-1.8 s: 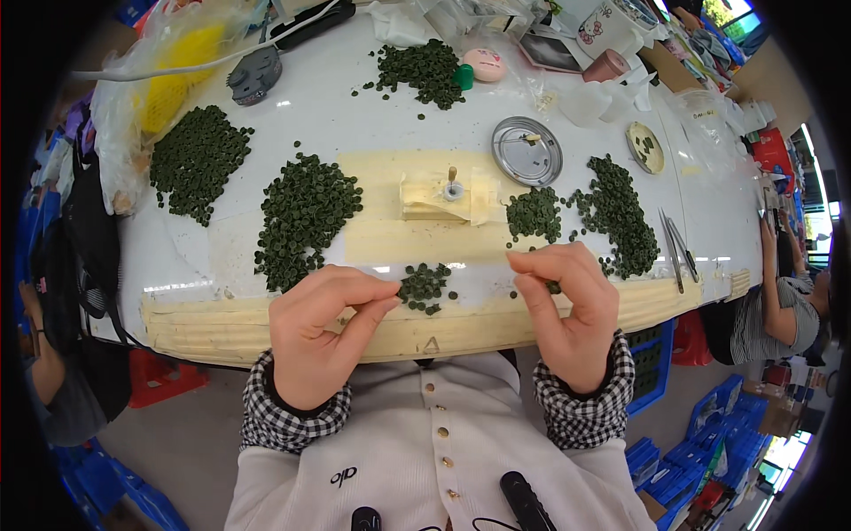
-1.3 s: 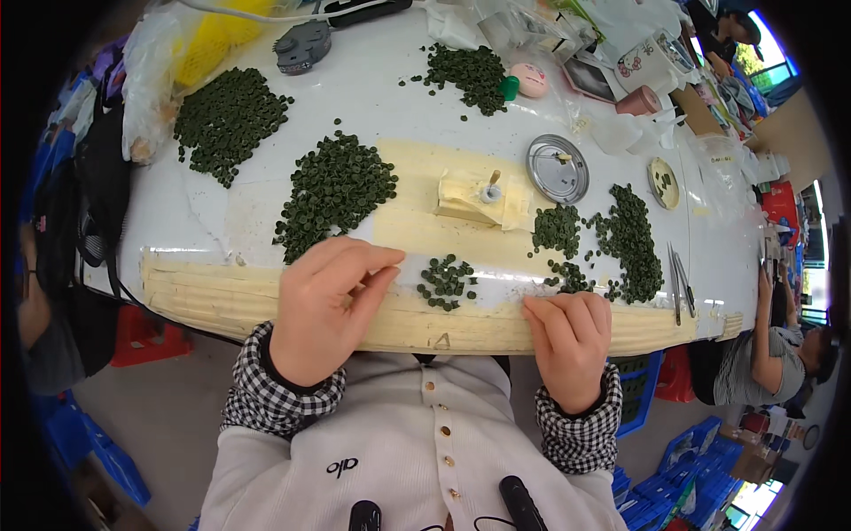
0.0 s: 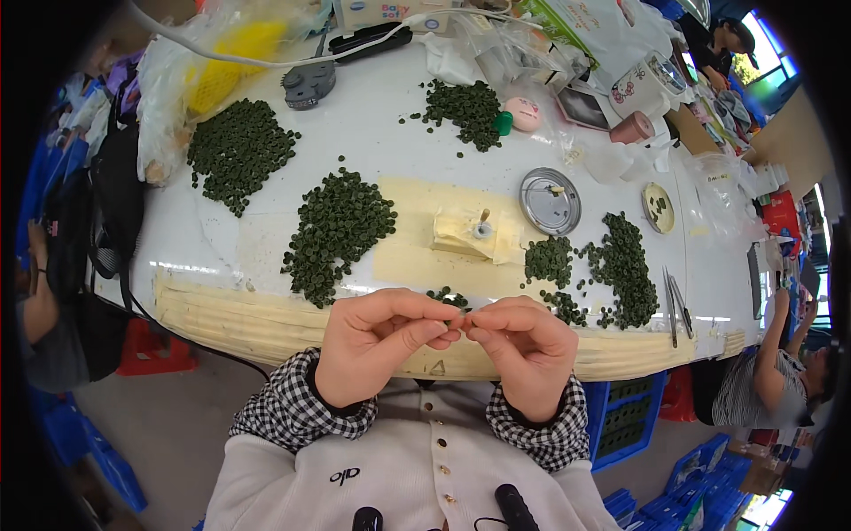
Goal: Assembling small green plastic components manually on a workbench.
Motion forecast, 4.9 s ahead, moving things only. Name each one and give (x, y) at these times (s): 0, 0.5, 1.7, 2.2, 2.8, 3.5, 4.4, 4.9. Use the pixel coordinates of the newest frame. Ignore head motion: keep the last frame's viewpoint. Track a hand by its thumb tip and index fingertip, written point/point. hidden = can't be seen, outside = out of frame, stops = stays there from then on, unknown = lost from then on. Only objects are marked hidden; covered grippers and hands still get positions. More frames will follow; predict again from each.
small round green plastic piece: (449, 324) (453, 326) (452, 329) (445, 321) (447, 323) (447, 317) (456, 293) (445, 292)
left hand: (433, 330)/(451, 313) (433, 334)/(445, 315) (438, 338)/(448, 320) (431, 331)/(437, 313) (433, 336)/(442, 312) (428, 323)/(439, 304) (435, 300)/(449, 280) (428, 297)/(440, 279)
right hand: (474, 332)/(476, 319) (461, 335)/(470, 322) (456, 337)/(463, 323) (451, 343)/(449, 321) (454, 345)/(450, 322) (454, 342)/(451, 314) (523, 257)/(531, 229) (509, 222)/(520, 211)

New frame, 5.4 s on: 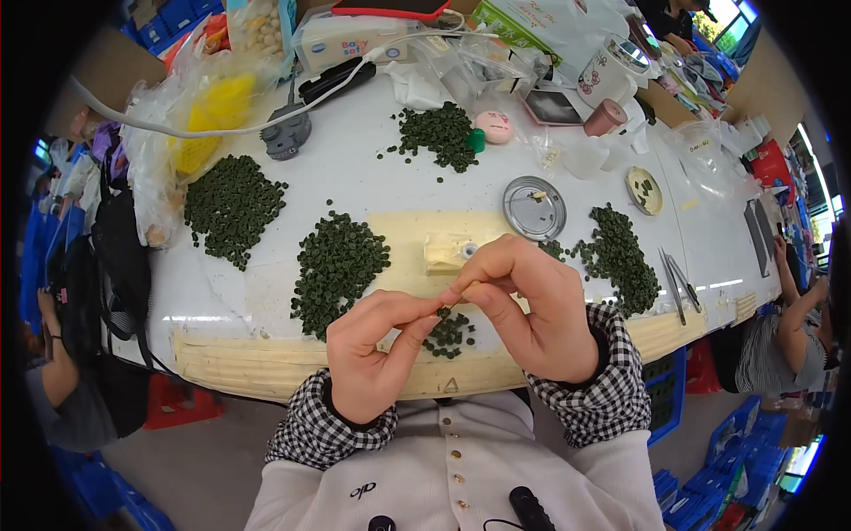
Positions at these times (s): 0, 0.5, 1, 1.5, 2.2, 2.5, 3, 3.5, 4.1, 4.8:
thin glue applicator stick: (460, 291) (464, 291) (468, 240) stops
small round green plastic piece: (443, 313) (442, 312) (438, 310) (436, 314) (414, 334) (419, 334) hidden hidden hidden hidden
left hand: (427, 319)/(433, 303) (425, 319)/(433, 305) (425, 319)/(429, 301) (423, 322)/(428, 301) (393, 340)/(398, 329) (392, 336)/(399, 326) (358, 322)/(362, 311) (336, 332)/(334, 321) (348, 315)/(346, 307) (425, 331)/(434, 315)
right hand: (467, 291)/(469, 280) (466, 290)/(471, 280) (494, 251)/(496, 233) (460, 346)/(447, 312) (553, 315)/(559, 299) (533, 324)/(537, 309) (529, 324)/(531, 312) (514, 330)/(517, 316) (514, 329)/(520, 322) (471, 334)/(470, 321)

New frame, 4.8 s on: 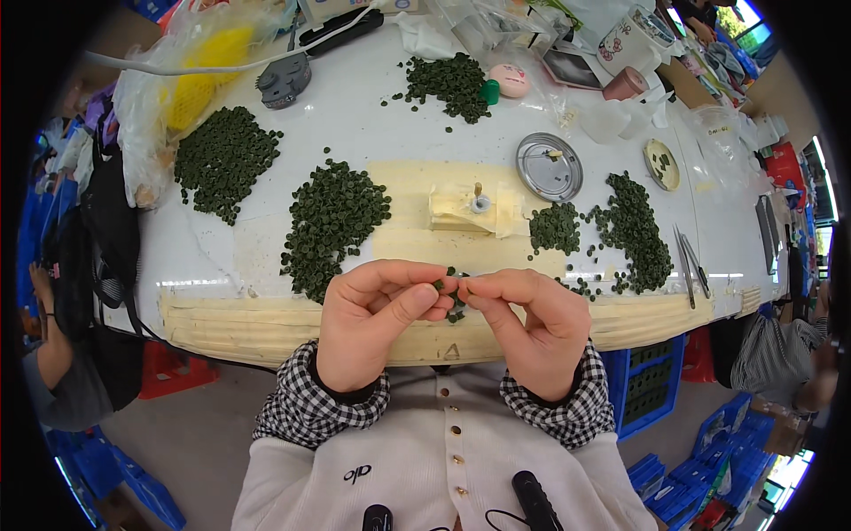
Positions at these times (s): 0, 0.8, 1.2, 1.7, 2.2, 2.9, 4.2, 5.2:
thin glue applicator stick: (477, 190) (477, 190) (477, 190) (477, 190) (477, 190) (477, 190) (477, 190) (467, 249)
small round green plastic piece: (437, 285) (447, 296) (449, 297) (445, 292) (448, 294) (430, 296) (430, 268) (435, 272)
left hand: (425, 292)/(435, 274) (433, 310)/(433, 290) (434, 307)/(436, 289) (433, 302)/(438, 282) (431, 303)/(436, 285) (416, 309)/(418, 289) (419, 283)/(420, 257) (422, 286)/(425, 265)
right hand: (476, 297)/(475, 281) (458, 300)/(460, 286) (459, 309)/(456, 288) (464, 307)/(455, 285) (463, 314)/(452, 291) (450, 318)/(439, 288) (504, 202)/(513, 173) (463, 252)/(468, 238)

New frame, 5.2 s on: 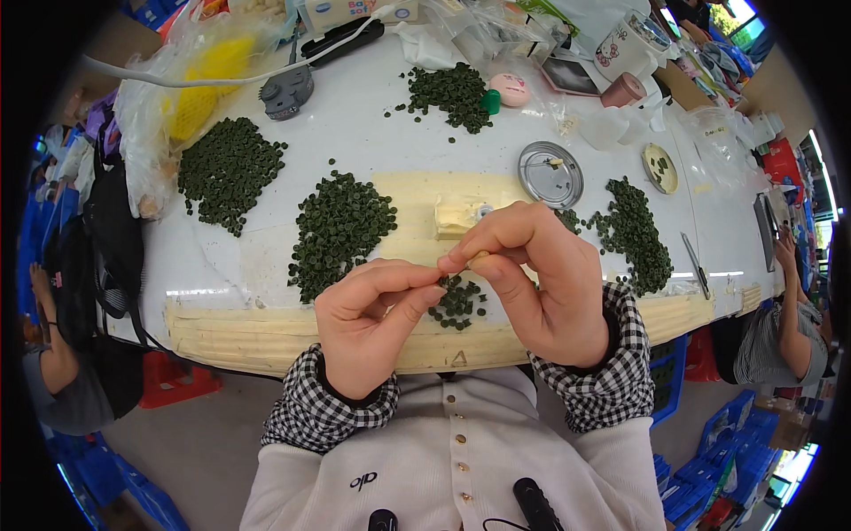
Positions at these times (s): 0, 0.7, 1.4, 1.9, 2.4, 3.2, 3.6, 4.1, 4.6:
thin glue applicator stick: (475, 259) (491, 200) (483, 208) stops
small round green plastic piece: (443, 281) (442, 281) (440, 278) (445, 283) (445, 285) (417, 304) (420, 298) hidden hidden
left hand: (430, 295)/(433, 274) (429, 295)/(432, 273) (426, 292)/(429, 270) (432, 295)/(437, 276) (432, 295)/(436, 276) (409, 314)/(405, 300) (402, 306)/(406, 293) (340, 286)/(336, 274) outside
right hand: (472, 262)/(476, 248) (502, 198)/(509, 187) (470, 314)/(454, 273) (469, 318)/(452, 281) (472, 317)/(454, 278) (559, 282)/(563, 274) (554, 285)/(558, 274) (555, 283)/(561, 276) (560, 281)/(567, 278)

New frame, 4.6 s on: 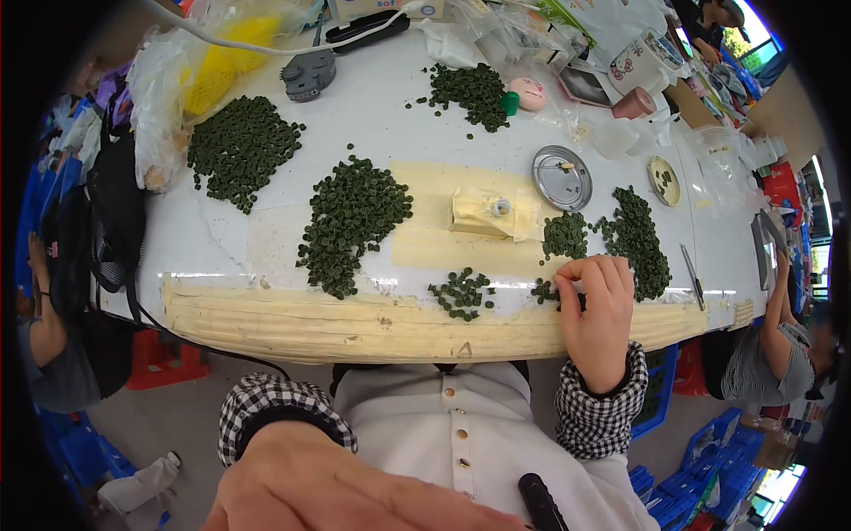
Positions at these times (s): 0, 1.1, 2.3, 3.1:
left hand: outside outside (368, 255)/(365, 248) (446, 274)/(464, 251)
right hand: (566, 281)/(572, 278) (592, 272)/(597, 267) (556, 280)/(560, 270) (500, 285)/(503, 273)

